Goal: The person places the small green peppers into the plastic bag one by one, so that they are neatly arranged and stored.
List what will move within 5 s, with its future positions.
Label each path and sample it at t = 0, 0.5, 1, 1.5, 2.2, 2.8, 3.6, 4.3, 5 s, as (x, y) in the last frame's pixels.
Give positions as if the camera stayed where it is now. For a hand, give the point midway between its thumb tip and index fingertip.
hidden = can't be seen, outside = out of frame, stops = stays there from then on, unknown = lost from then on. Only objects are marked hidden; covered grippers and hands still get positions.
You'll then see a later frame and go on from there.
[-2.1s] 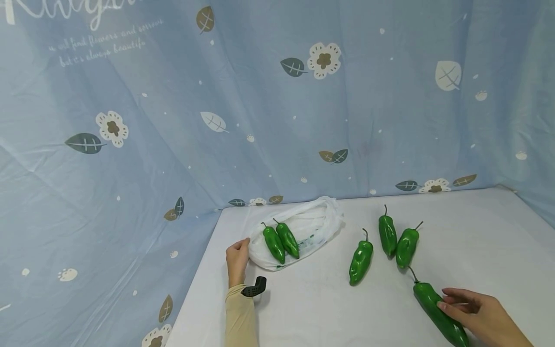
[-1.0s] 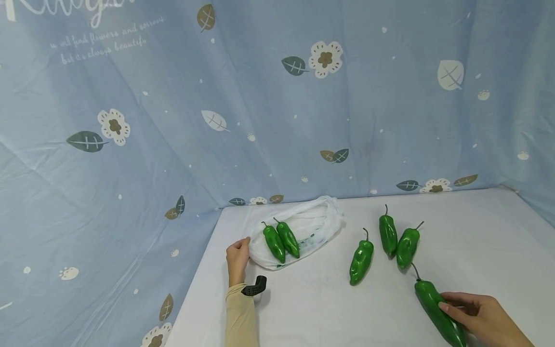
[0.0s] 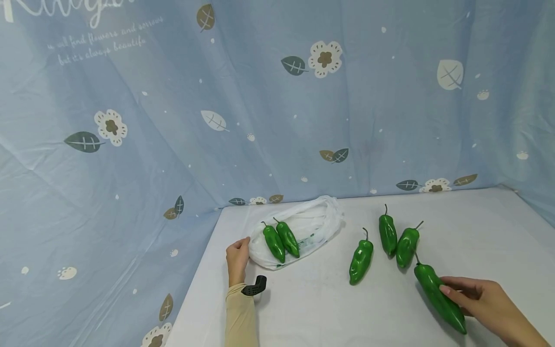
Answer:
green pepper: (439, 298) (435, 285) (426, 270) (414, 252) (399, 235) (385, 224) (360, 214) (340, 213) (324, 216)
right hand: (441, 287) (436, 273) (432, 258) (417, 243) (402, 227) (389, 216) (362, 207) (341, 206) (325, 211)

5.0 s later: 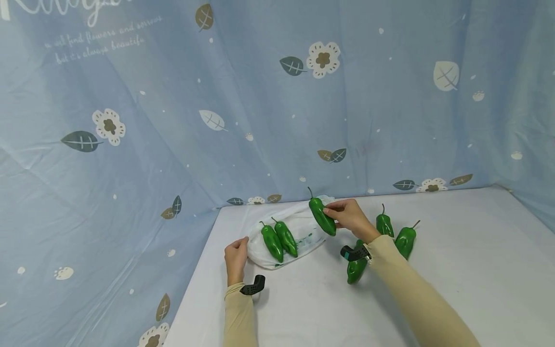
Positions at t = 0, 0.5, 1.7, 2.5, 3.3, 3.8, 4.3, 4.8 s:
green pepper: (322, 216) (318, 218) (308, 227) (301, 230) (298, 233) stops
right hand: (323, 210) (319, 213) (309, 222) (304, 226) (300, 230) (301, 230) (303, 225) (312, 220)

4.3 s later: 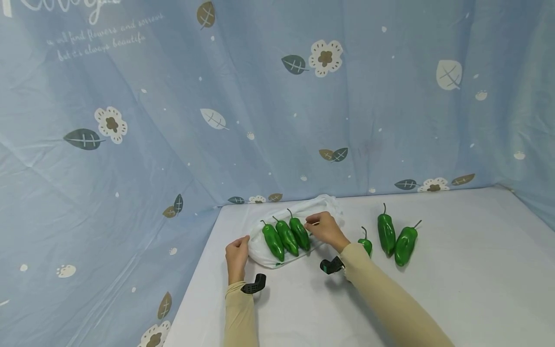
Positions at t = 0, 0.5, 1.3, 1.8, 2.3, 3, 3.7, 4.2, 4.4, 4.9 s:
right hand: (305, 224) (313, 219) (347, 211) (373, 209) (402, 211) (423, 226) (420, 236) (415, 236) (414, 237) (410, 238)

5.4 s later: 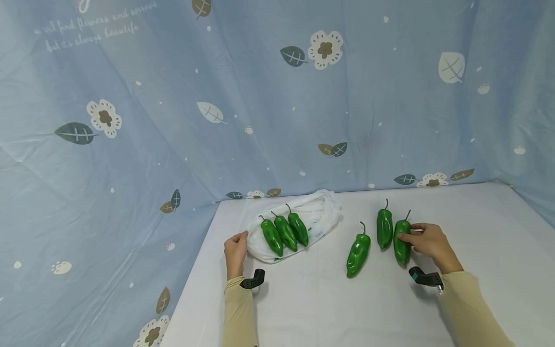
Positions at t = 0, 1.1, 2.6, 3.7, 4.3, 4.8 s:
green pepper: (402, 242) (403, 234) (377, 216) (354, 210) (342, 209) (333, 210)
right hand: (408, 234) (409, 225) (377, 207) (351, 201) (340, 201) (331, 202)

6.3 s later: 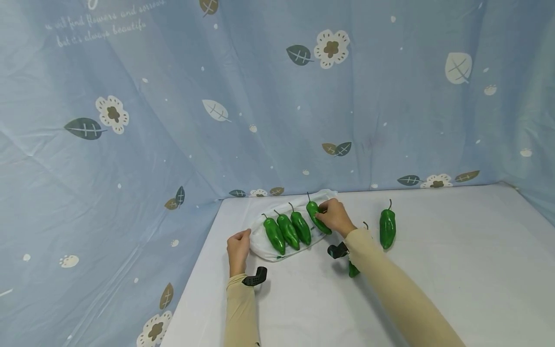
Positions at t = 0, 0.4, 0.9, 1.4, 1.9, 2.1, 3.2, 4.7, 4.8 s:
right hand: (316, 212) (314, 214) (313, 216) (312, 218) (311, 219) (311, 217) (331, 193) (398, 197) (401, 199)

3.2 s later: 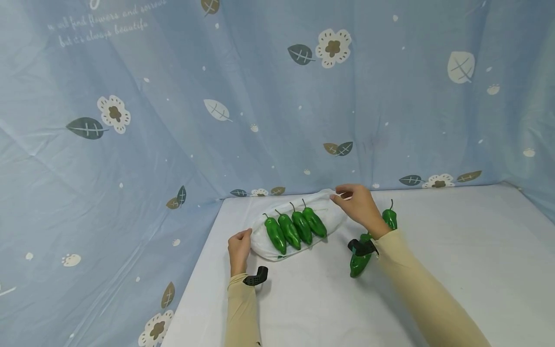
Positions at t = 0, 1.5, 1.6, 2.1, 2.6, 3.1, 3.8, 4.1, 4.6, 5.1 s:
right hand: (333, 193) (400, 197) (403, 199) (408, 213) (404, 222) (398, 227) stops

